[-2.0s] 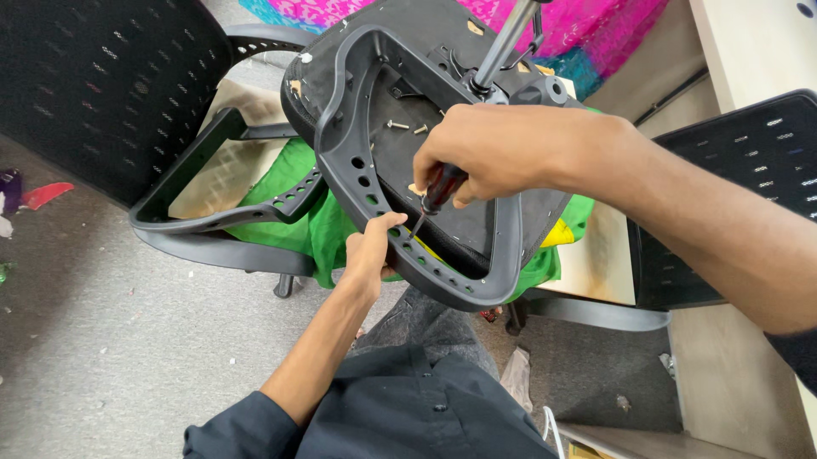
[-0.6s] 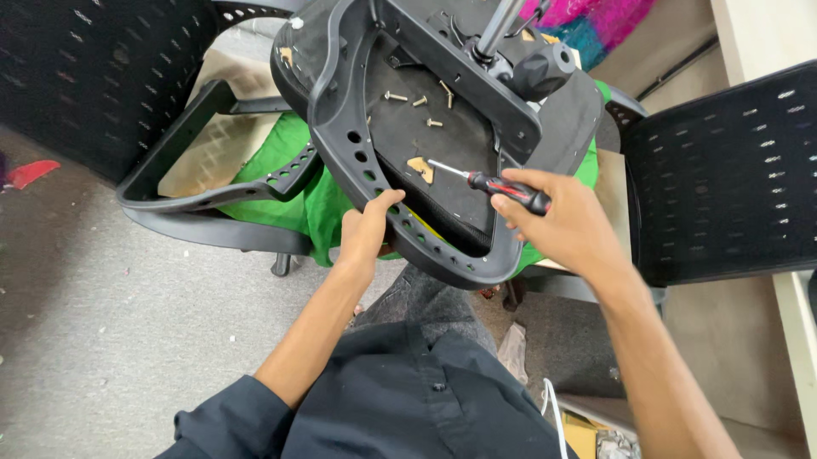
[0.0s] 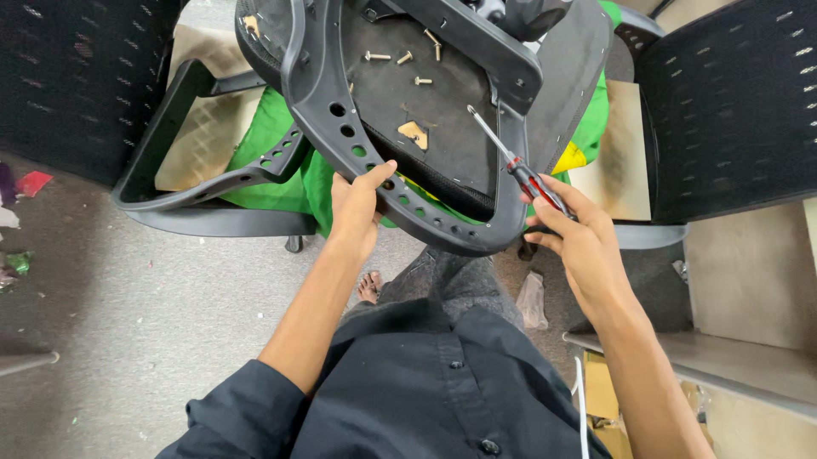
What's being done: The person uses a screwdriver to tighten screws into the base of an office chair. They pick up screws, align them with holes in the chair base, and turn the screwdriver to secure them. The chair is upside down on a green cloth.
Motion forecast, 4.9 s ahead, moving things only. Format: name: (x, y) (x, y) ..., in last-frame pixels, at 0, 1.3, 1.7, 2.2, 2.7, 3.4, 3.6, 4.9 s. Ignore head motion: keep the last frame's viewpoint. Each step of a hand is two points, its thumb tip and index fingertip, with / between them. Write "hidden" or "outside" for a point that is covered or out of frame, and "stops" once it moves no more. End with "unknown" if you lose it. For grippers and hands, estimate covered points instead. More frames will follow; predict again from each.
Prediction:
red and black screwdriver: (523, 172) (466, 154) (407, 168) (352, 204) (376, 220) (547, 191) (571, 149) (544, 67)
black plastic loop armrest: (408, 112) (341, 165) (294, 157) (262, 153) (268, 150) (230, 124) stops
black office chair seat with metal base: (434, 64) (434, 64) (434, 64) (434, 64) (434, 64) (431, 59) (427, 48) (426, 46)
silver screw: (423, 82) (423, 82) (423, 82) (423, 82) (423, 82) (423, 82) (423, 82) (426, 65)
left hand: (390, 166)/(370, 159) (305, 229)/(307, 216) (235, 196)/(247, 199) (237, 182)/(247, 192) (245, 185)/(216, 199) (343, 145)/(325, 111) (387, 135)/(379, 115) (431, 74)/(419, 74)
right hand: (540, 205)/(533, 181) (437, 191)/(437, 188) (362, 192)/(374, 191) (318, 197)/(326, 204) (349, 214)/(348, 223) (506, 184)/(516, 192) (527, 152)/(538, 158) (510, 89)/(513, 92)

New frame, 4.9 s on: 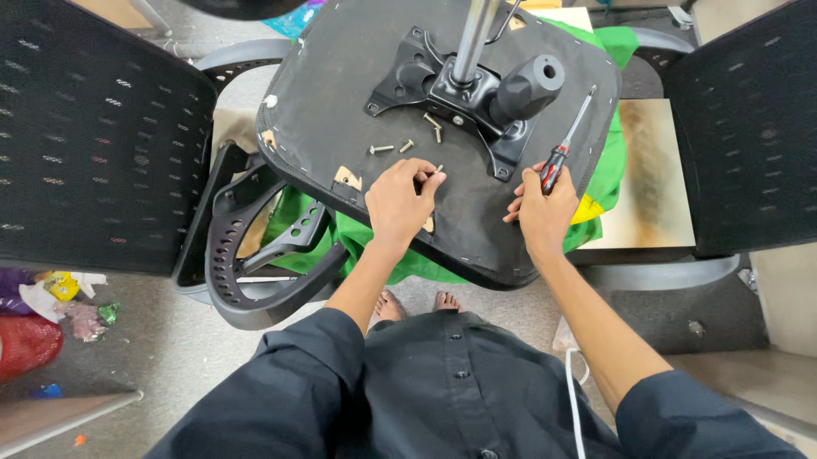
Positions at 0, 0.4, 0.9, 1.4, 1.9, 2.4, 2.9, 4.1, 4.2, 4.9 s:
red and black screwdriver: (563, 147) (548, 144) (548, 147) (547, 141) (544, 143) (543, 142) (541, 140) (544, 141) (545, 141) (529, 137)
silver screw: (437, 171) (471, 164) stops
silver screw: (438, 135) (438, 135) (434, 139) (403, 207) (414, 234) (410, 230) (417, 224) stops
left hand: (443, 174)/(432, 173) (444, 155)/(435, 151) (429, 136)/(423, 139) (384, 198)/(404, 219) (408, 225)/(405, 218) (408, 218)/(407, 204) (411, 210)/(405, 201) (418, 214)/(399, 188) (418, 214)/(404, 194) (421, 214)/(416, 198)
right hand: (528, 170)/(532, 171) (517, 170)/(519, 170) (514, 171)/(517, 170) (512, 168)/(517, 165) (509, 169)/(514, 167) (508, 170)/(512, 166) (508, 169)/(512, 166) (511, 170)/(515, 166) (511, 170)/(515, 166) (517, 181)/(527, 146)

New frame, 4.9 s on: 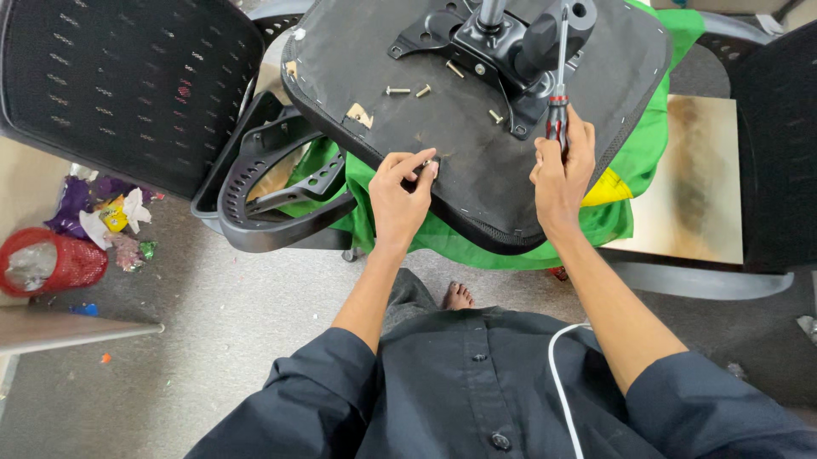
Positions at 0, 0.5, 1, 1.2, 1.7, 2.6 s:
red and black screwdriver: (559, 92) (474, 111) (468, 100) (499, 104) (547, 161) (552, 165)
silver screw: (428, 162) (427, 162) (429, 162) (426, 163) (458, 144) hidden
left hand: (435, 166)/(431, 148) (434, 166)/(422, 156) (433, 166)/(424, 155) (431, 167)/(424, 153) (462, 151)/(461, 133) (510, 126)/(498, 130)
right hand: (541, 140)/(556, 103) (488, 130)/(506, 102) (466, 91)/(481, 68) (521, 83)/(525, 65) (595, 122)/(573, 129) (575, 108)/(555, 127)

